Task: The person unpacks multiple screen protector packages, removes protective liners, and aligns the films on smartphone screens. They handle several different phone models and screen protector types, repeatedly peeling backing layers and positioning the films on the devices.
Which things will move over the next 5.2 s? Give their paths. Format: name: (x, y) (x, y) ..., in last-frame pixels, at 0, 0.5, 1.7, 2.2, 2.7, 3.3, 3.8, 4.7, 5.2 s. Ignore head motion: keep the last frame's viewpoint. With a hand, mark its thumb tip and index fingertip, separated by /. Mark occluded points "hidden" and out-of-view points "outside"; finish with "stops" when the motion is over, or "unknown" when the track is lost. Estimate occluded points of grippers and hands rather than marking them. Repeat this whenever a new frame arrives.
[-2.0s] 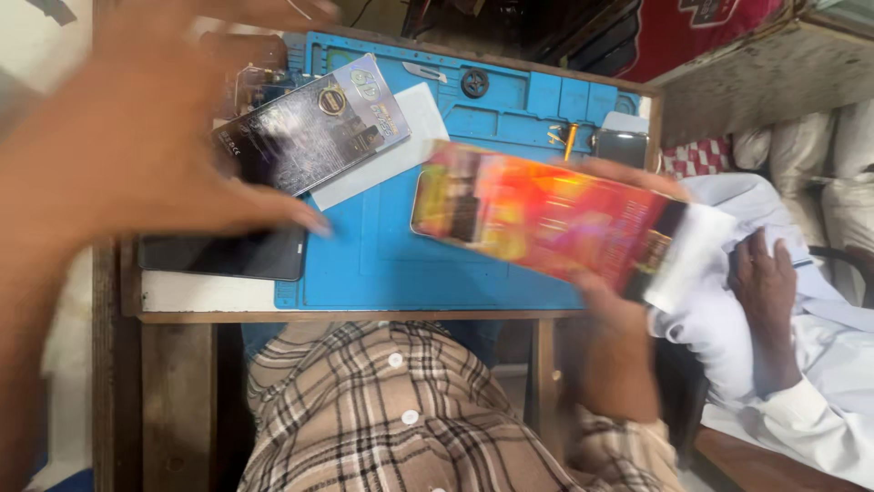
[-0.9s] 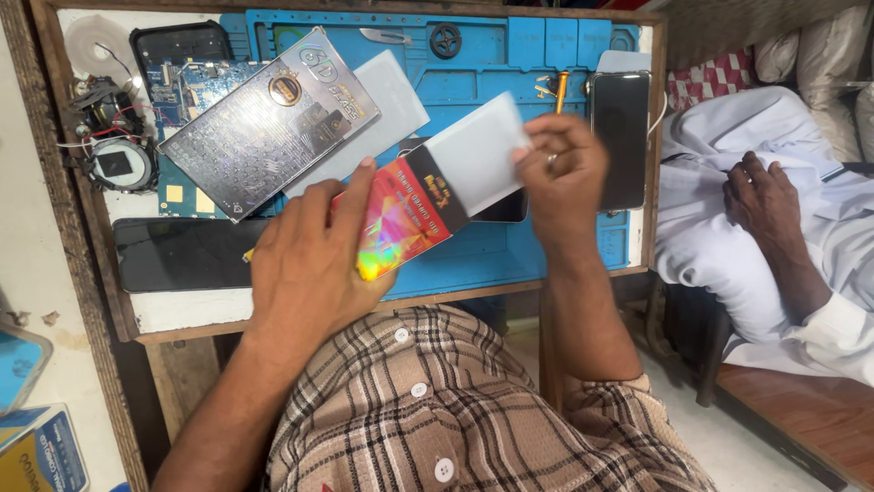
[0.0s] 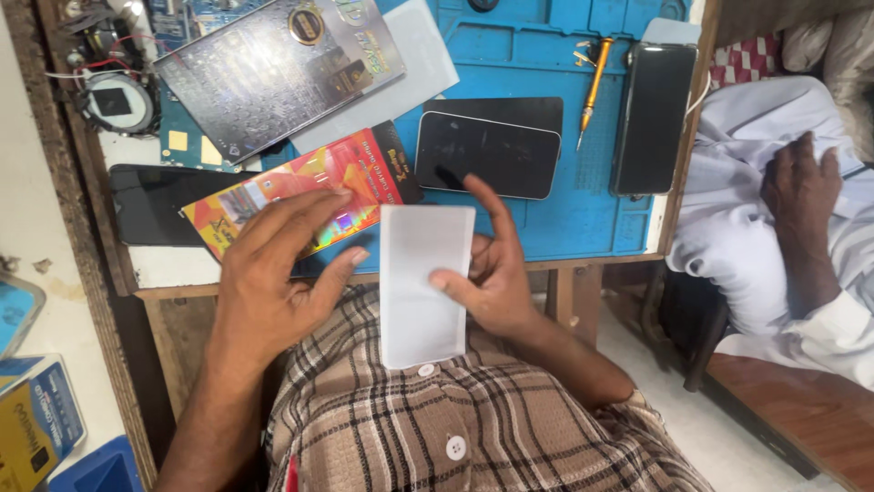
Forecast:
red and yellow SuperX box: (300, 198) (268, 217) stops
translucent white protector sleeve: (425, 284) (474, 184) (495, 266) (495, 266) (495, 266) (495, 266) (495, 266) (557, 225) (460, 273)
black SuperX screen protector: hidden (386, 200) (464, 168) (464, 165) (463, 167) (465, 167) (464, 167) (459, 158) (459, 158)
left hand: (359, 256)/(342, 196) (431, 254)/(428, 195) (410, 183)/(394, 123) (404, 208)/(390, 144) (402, 212)/(392, 153) (401, 213)/(390, 150) (410, 207)/(391, 150) (426, 252)/(419, 197) (463, 275)/(472, 260)
right hand: (436, 275)/(476, 181) (470, 224)/(453, 199) (500, 219)/(515, 179) (497, 214)/(518, 167) (495, 217)/(517, 169) (499, 210)/(520, 169) (501, 208)/(522, 169) (627, 232)/(611, 200) (498, 286)/(509, 273)

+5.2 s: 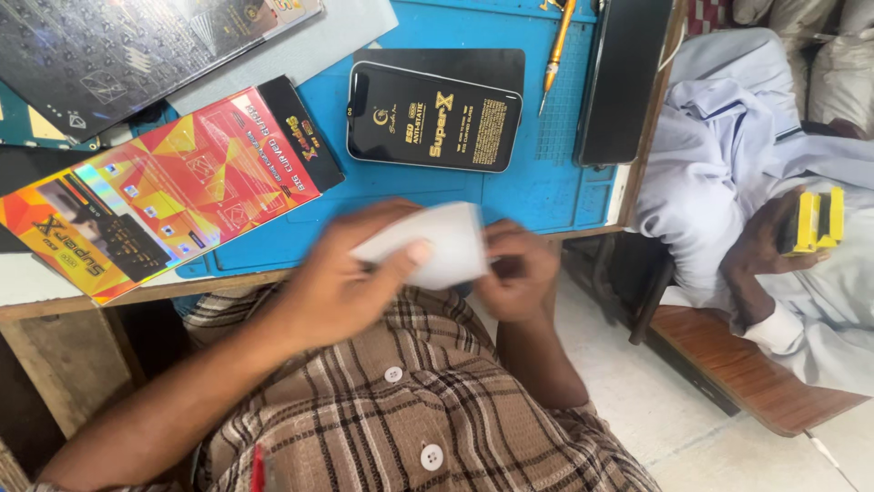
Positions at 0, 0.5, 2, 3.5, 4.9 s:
translucent white protector sleeve: (426, 246) (41, 195) (182, 173) (338, 190) (443, 123)
black SuperX screen protector: (433, 118) (433, 118) (433, 118) (459, 24) hidden
left hand: (429, 256)/(440, 235) outside (151, 164)/(74, 84) (334, 171)/(315, 108) (307, 200)/(270, 71)
right hand: (469, 261)/(481, 247) (524, 144)/(532, 137) (658, 1)/outside (498, 27)/outside (495, 88)/(523, 61)

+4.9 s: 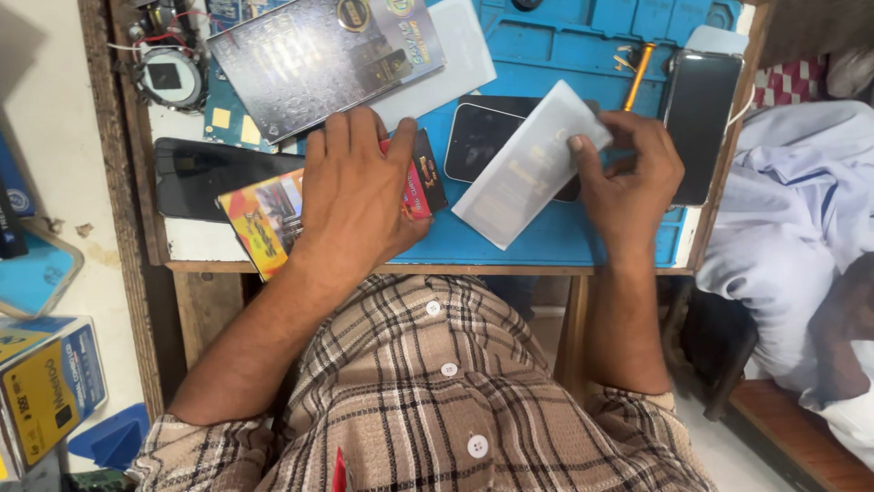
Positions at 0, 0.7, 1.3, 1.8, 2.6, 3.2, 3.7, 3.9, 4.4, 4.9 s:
red and yellow SuperX box: (330, 202) (413, 170) (454, 140) (399, 100) (364, 75) (369, 38) (360, 112) (310, 133) (296, 153) (341, 158)
translucent white protector sleeve: (533, 164) (557, 137) stops
translucent white protector sleeve: hidden hidden (492, 171) (517, 164) (488, 165) (517, 156) (553, 126) (538, 145) (515, 147) (542, 181)
left hand: (422, 216)/(417, 116) (456, 245)/(507, 143) (482, 172)/(518, 126) (481, 156)/(522, 106) (455, 157)/(491, 88) (454, 171)/(538, 87) (345, 186)/(398, 24) (296, 188)/(324, 51) (303, 231)/(302, 67) (409, 208)/(433, 104)
right hand: (580, 137)/(607, 116) (461, 217)/(458, 183) (466, 182)/(468, 158) (480, 181)/(482, 131) (461, 176)/(462, 130) (491, 167)/(469, 112) (585, 153)/(595, 107) (567, 154)/(593, 108) (550, 157)/(578, 107) (579, 163)/(591, 140)

